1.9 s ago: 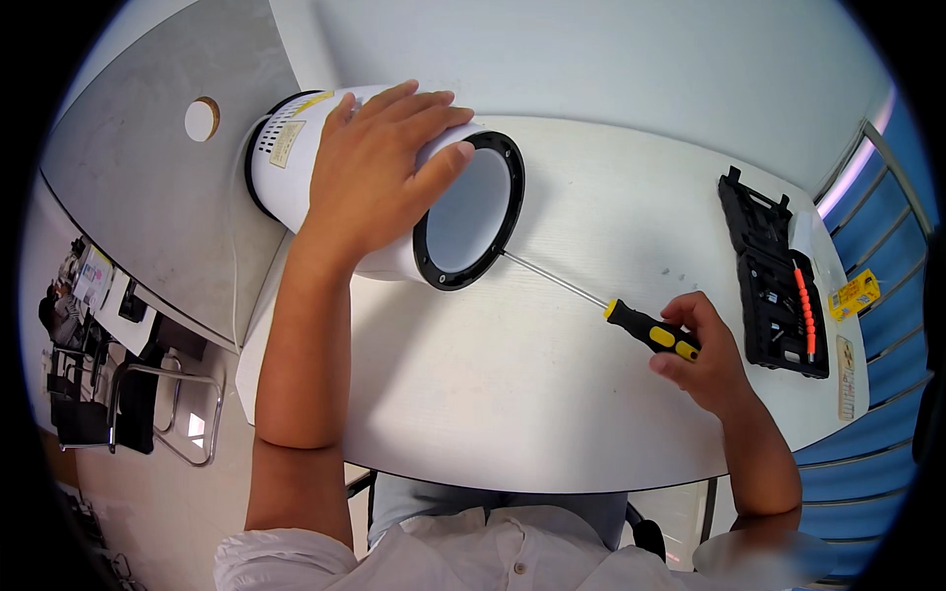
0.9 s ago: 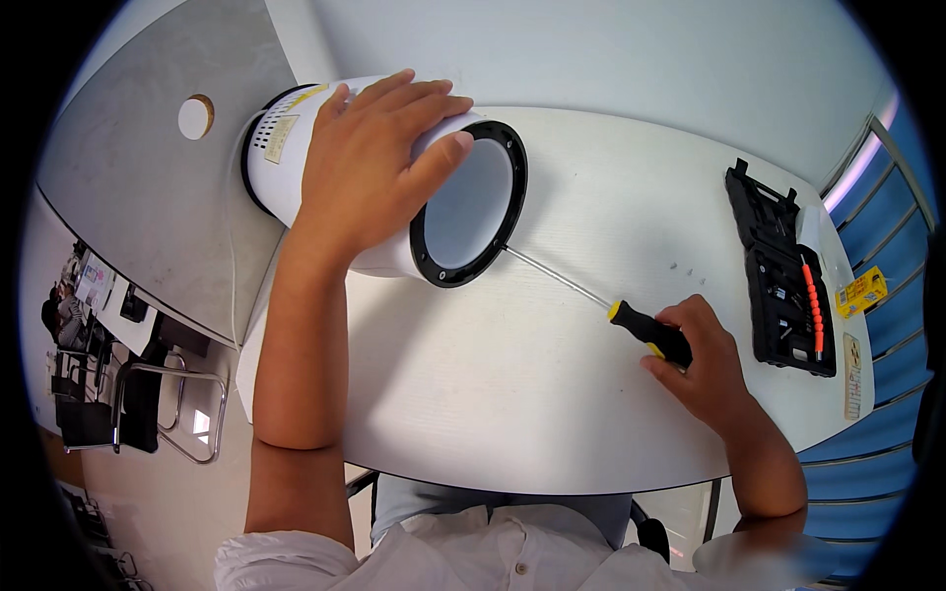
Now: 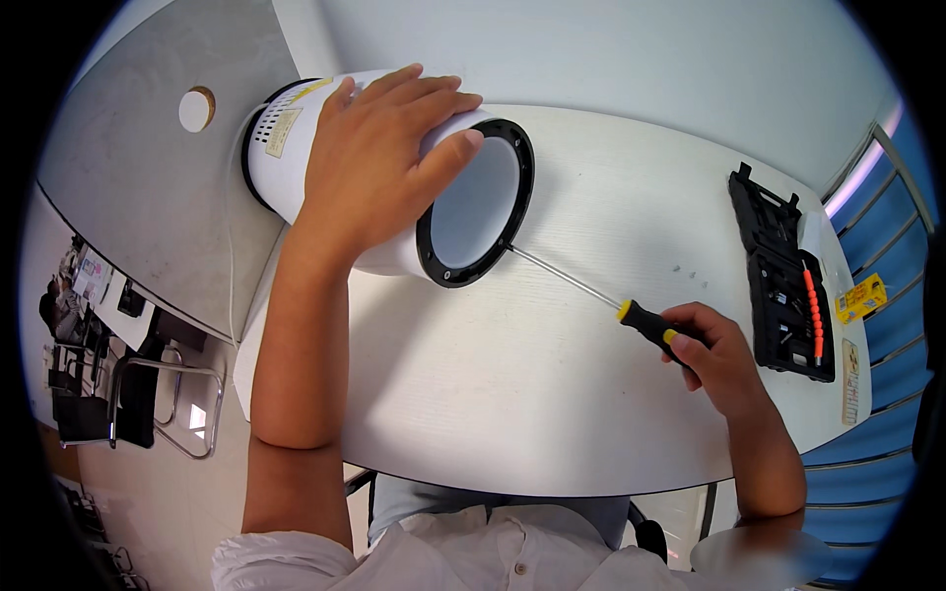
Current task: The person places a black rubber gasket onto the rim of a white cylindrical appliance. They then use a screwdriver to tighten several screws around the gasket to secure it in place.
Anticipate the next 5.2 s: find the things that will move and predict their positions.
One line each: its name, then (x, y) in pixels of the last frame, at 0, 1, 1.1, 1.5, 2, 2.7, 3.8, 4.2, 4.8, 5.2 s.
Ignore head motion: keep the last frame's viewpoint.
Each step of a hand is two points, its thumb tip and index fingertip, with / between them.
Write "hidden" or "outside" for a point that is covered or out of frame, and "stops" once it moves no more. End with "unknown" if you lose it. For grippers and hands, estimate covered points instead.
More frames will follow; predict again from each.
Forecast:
black and yellow screwdriver: (627, 312) (751, 209) (745, 208) (717, 224) (657, 326) (652, 331) (674, 299) (666, 248) (648, 259) (645, 257)
small silver screw: (677, 269) (662, 262) (661, 261) (654, 258) (502, 311) (499, 316) (513, 231) (477, 165) (463, 148) (464, 148)
left hand: (460, 139)/(458, 99) (660, 261)/(664, 255) (660, 259)/(663, 255) (640, 258)/(639, 258) (504, 307)/(500, 300) (483, 307)/(491, 308) (434, 318)/(400, 246) (448, 99)/(457, 96) (456, 93)/(465, 96) (466, 95)/(468, 97)
right hand: (676, 338)/(664, 325) (748, 249)/(741, 238) (746, 250)/(738, 239) (729, 273)/(722, 253) (703, 351)/(683, 327) (697, 354)/(679, 329) (707, 338)/(700, 296) (725, 298)/(724, 251) (691, 315)/(699, 265) (690, 313)/(700, 263)

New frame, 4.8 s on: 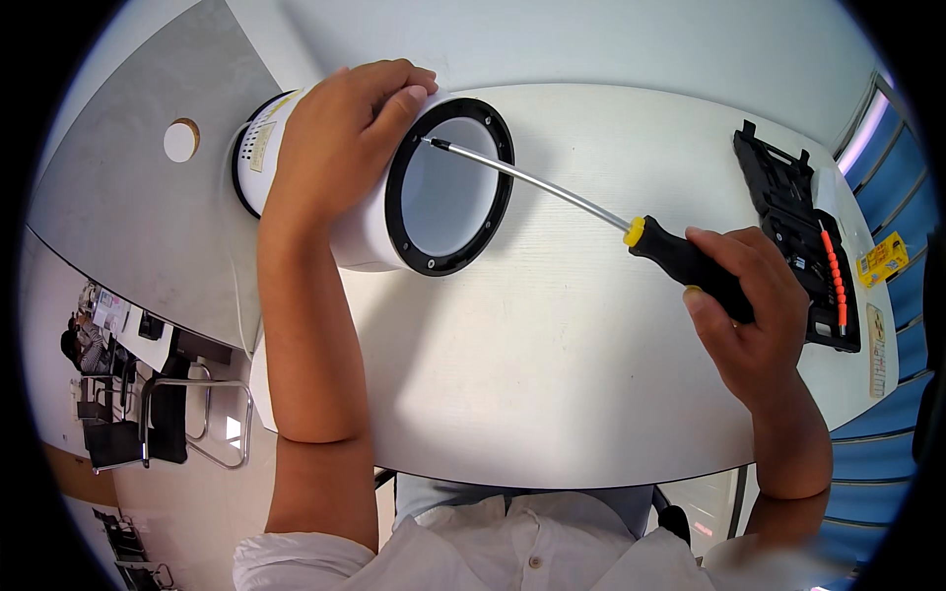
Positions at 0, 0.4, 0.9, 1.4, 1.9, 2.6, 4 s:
black and yellow screwdriver: (639, 233) (635, 231) (642, 227) (653, 193) (650, 198) (644, 212) (645, 200)
right hand: (694, 292)/(696, 235) (691, 290)/(696, 233) (696, 302)/(765, 278) (766, 293)/(803, 239) (742, 279)/(810, 233) (730, 305)/(780, 235) (718, 282)/(777, 238)

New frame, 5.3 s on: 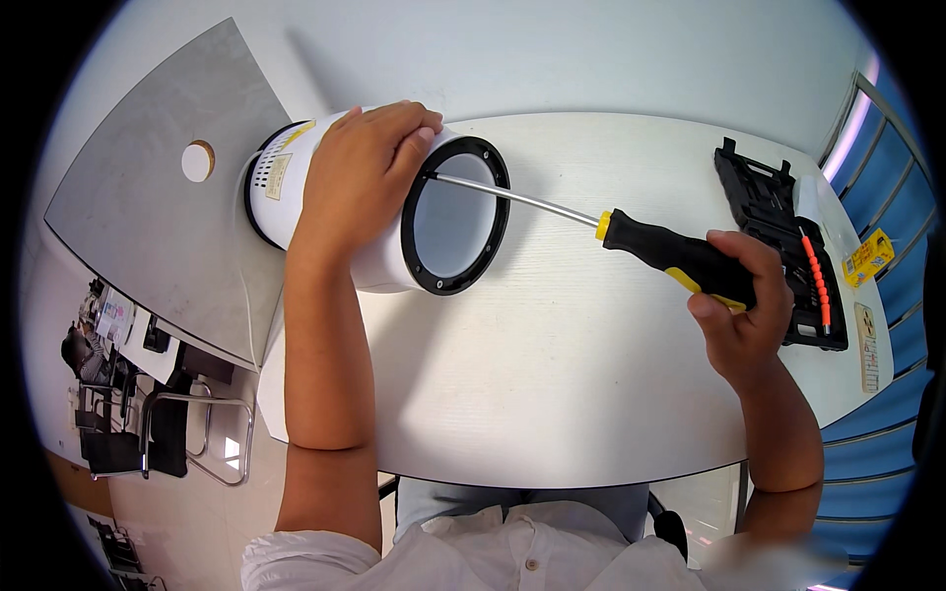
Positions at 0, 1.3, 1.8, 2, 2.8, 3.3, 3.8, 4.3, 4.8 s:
black and yellow screwdriver: (608, 228) (780, 138) (720, 156) (643, 254) (614, 300) (621, 295) (627, 274) (621, 271) (609, 297)
small silver screw: hidden (676, 251) (529, 262) (393, 277) (404, 294) (414, 289) (417, 261) (434, 248) (427, 260)
left hand: (421, 127)/(430, 126) (662, 248)/(672, 248) (510, 247)/(516, 264) (363, 259)/(392, 287) (372, 270)/(406, 301) (388, 268)/(408, 292) (342, 274)/(374, 255) (411, 143)/(415, 123) (410, 145)/(412, 125)
right hand: (676, 297)/(712, 237) (754, 183)/(749, 175) (706, 210)/(704, 198) (663, 288)/(669, 257) (636, 318)/(651, 289) (643, 313)/(659, 282) (651, 299)/(661, 254) (690, 298)/(691, 269) (678, 328)/(683, 298)

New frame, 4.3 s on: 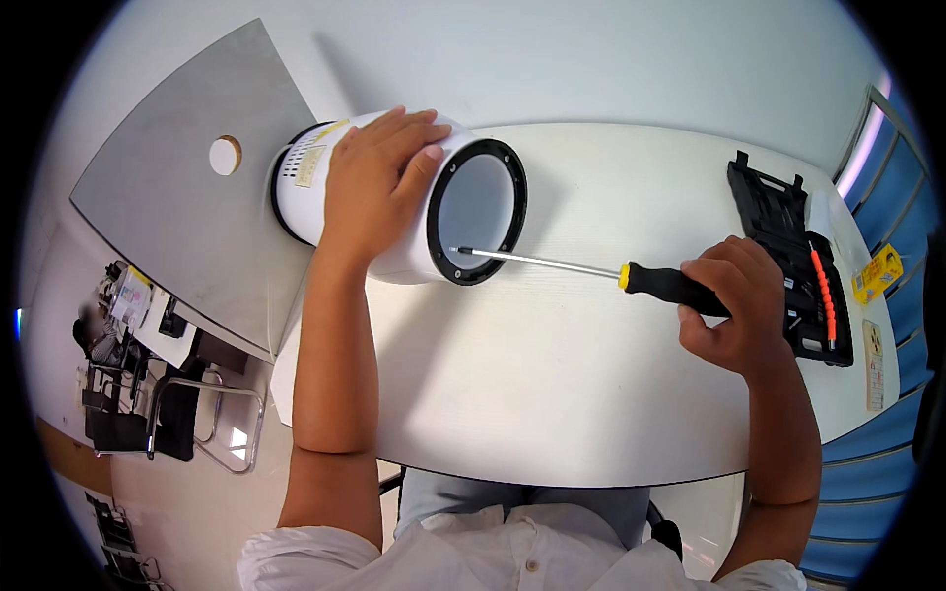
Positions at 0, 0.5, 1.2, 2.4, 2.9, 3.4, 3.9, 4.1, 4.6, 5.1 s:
black and yellow screwdriver: (628, 276) (615, 301) (604, 307) (589, 312) (576, 329) (579, 343) (574, 334) (584, 322) stops
small silver screw: (452, 248) (445, 260) (444, 263) (437, 262) (440, 271) (445, 285) (439, 282) stops
left hand: (434, 149)/(438, 130) (433, 151)/(435, 132) (435, 152)/(438, 135) (428, 153)/(434, 135) (417, 158)/(424, 141) (414, 171)/(424, 152) stops
right hand: (694, 306)/(694, 276) (680, 333)/(685, 304) (667, 342)/(672, 314) (666, 367)/(686, 340) (644, 410)/(686, 382) (645, 426)/(690, 387) (650, 414)/(701, 383) (654, 399)/(687, 334) (656, 411)/(693, 342) (663, 387)/(712, 358)

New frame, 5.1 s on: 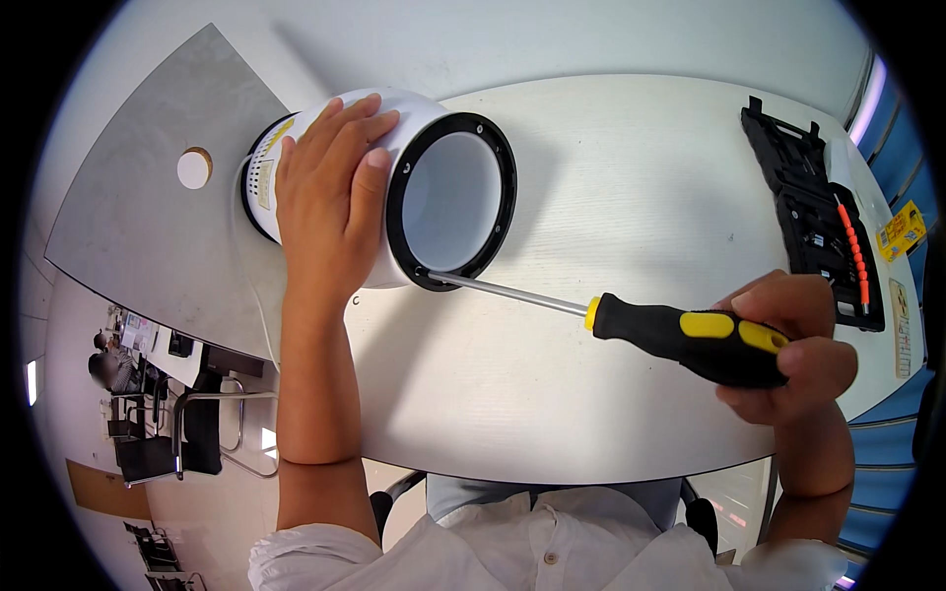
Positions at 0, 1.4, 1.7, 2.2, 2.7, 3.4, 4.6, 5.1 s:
black and yellow screwdriver: (597, 315) (586, 345) (587, 333) (609, 314) (789, 91) (777, 85) (705, 229) (709, 234)
small silver screw: (732, 236) (732, 236) (732, 236) (732, 236) (732, 236) hidden (502, 260) (510, 263)
left hand: (375, 148)/(387, 122) (374, 147)/(386, 121) (374, 141)/(388, 116) (382, 136)/(392, 113) (593, 172)/(596, 119) (710, 219)/(710, 221) (492, 257)/(500, 254) (498, 258)/(507, 259)
right hand: (702, 384)/(765, 358) (666, 412)/(708, 395) (663, 435)/(712, 364) (700, 394)/(747, 318) (828, 157)/(808, 147) (812, 145)/(796, 132) (803, 233)/(766, 197) (809, 243)/(774, 198)

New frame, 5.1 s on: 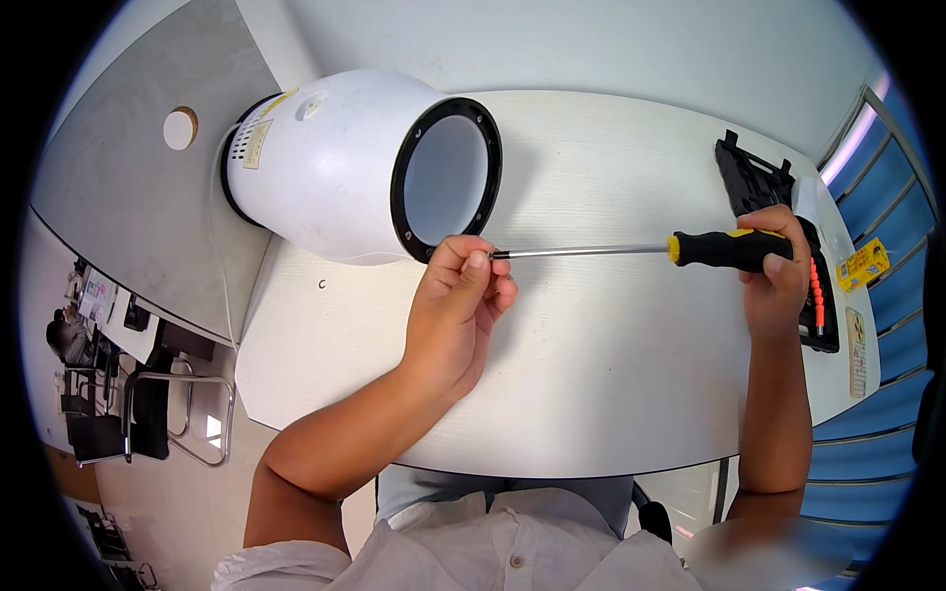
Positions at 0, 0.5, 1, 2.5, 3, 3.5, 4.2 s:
black and yellow screwdriver: (677, 248) (676, 250) (676, 250) (641, 193) (628, 191) stops
small silver screw: (489, 256) (490, 256) (489, 254) (491, 145) stops
left hand: (479, 249)/(488, 252) (481, 253)/(488, 253) (485, 255)/(488, 250) (402, 103)/(391, 79) stops
right hand: (770, 262)/(740, 222) (771, 264)/(742, 221) (768, 266)/(742, 223) (720, 227)/(704, 201) (707, 230)/(694, 200) (695, 259)/(700, 212) (703, 245)/(699, 214)

